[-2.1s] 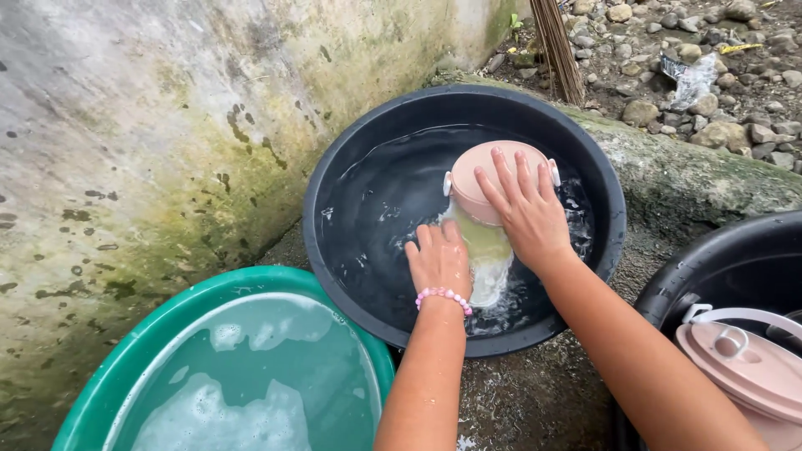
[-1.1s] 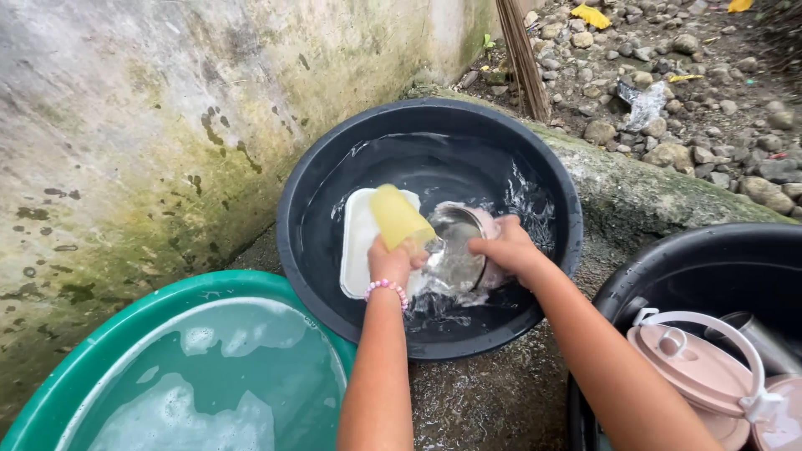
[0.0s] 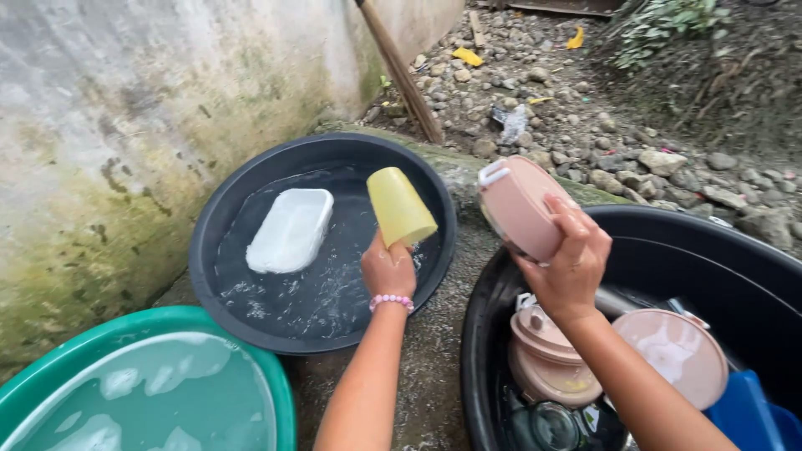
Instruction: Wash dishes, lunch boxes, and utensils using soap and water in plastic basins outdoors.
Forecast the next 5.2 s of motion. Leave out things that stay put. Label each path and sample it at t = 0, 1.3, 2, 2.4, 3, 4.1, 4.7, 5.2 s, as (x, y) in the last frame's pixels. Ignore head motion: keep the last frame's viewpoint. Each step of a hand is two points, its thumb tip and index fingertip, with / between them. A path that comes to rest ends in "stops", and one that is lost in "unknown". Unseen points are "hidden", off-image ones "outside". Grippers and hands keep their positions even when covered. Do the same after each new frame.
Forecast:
round pink lunch box with steel lining: (526, 208) (586, 260) (600, 266) stops
yellow plastic cup: (400, 208) (506, 250) (334, 283) (335, 269) (336, 284) (325, 274) (506, 304) (561, 372)
white rectangular plastic container: (289, 231) (289, 231) (289, 231) (289, 231) (289, 231) (289, 231) (289, 231) (342, 266)
left hand: (394, 237)/(399, 233) (485, 237)/(499, 216) (313, 296)/(314, 293) (332, 263)/(318, 274) (354, 319)/(354, 293) (280, 269)/(295, 277) (348, 282)/(335, 236) (371, 299)/(364, 281)
right hand: (511, 246)/(554, 213) (573, 300)/(599, 248) (360, 311)/(341, 257) (346, 291)/(343, 251) (358, 294)/(343, 276) (321, 273)/(341, 260) (487, 275)/(479, 264) (483, 270)/(486, 263)

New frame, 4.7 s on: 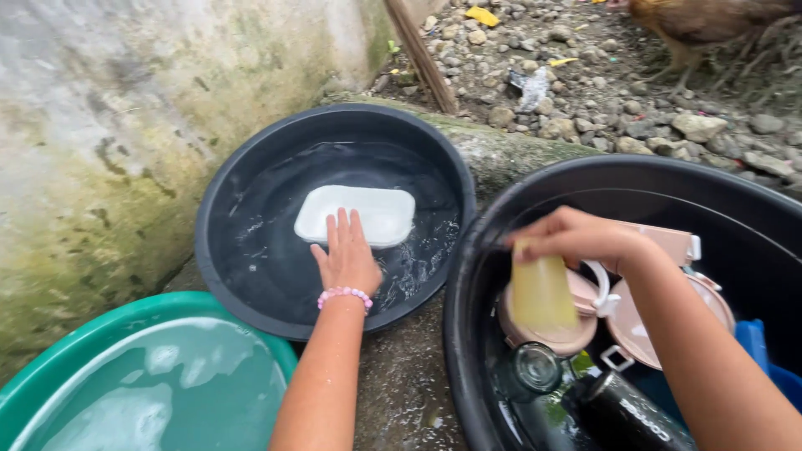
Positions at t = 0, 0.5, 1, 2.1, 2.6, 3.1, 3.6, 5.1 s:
yellow plastic cup: (541, 288) (597, 362) stops
white rectangular plastic container: (355, 215) (363, 245) (321, 248) (363, 240) (334, 199) (411, 166) (725, 199) outside
left hand: (366, 262)/(352, 213) (390, 280)/(382, 260) (338, 286)/(325, 270) (400, 283)/(398, 237) (350, 284)/(338, 248) (351, 258)/(339, 216) (505, 228)/(476, 187) (363, 294)/(325, 249)
right hand: (521, 256)/(510, 243) (513, 251)/(516, 243) (400, 286)/(409, 276) (399, 237)/(397, 233) (360, 231)/(377, 191) (478, 227)/(440, 153) (684, 268)/(695, 194) (477, 246)/(491, 177)

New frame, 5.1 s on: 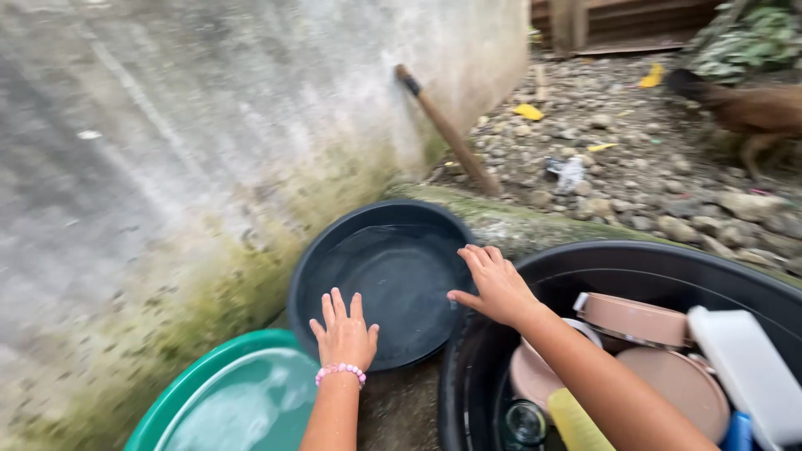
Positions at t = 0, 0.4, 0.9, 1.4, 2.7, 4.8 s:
left hand: (376, 327)/(354, 295) (274, 413)/(240, 383) outside outside outside outside
right hand: (450, 297)/(463, 249) (356, 343)/(359, 295) outside/(232, 421) outside outside outside

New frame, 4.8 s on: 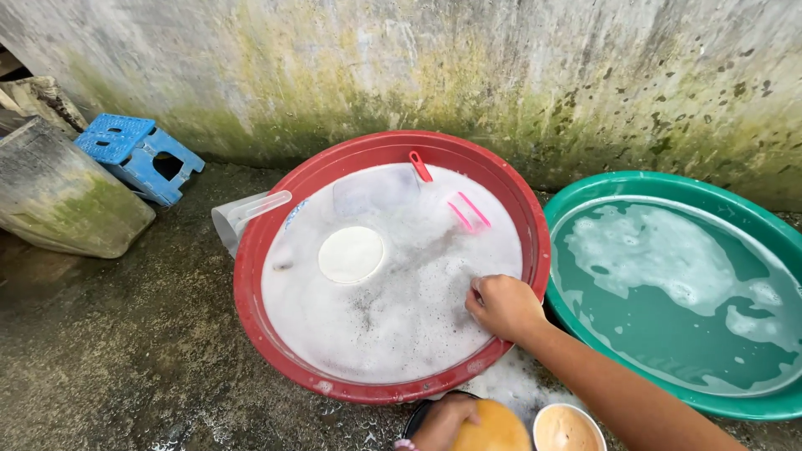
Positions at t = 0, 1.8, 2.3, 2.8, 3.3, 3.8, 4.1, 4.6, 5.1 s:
yellow-orange sponge: (490, 428) hidden hidden hidden (472, 254) (472, 217) (461, 213) (439, 244) (396, 258)
round white plastic container: (351, 254) (391, 264) (381, 196) stops
oval steel plate: hidden (334, 283) (334, 283) (388, 289) (179, 229) hidden hidden hidden (238, 172)
right hand: (470, 298)/(482, 301) (442, 296)/(428, 263) (443, 271)/(488, 235) (473, 286)/(469, 277) (483, 235)/(477, 235) (492, 202)/(472, 212) (485, 201)/(472, 220) (483, 194)/(477, 208) (506, 188)/(486, 211)

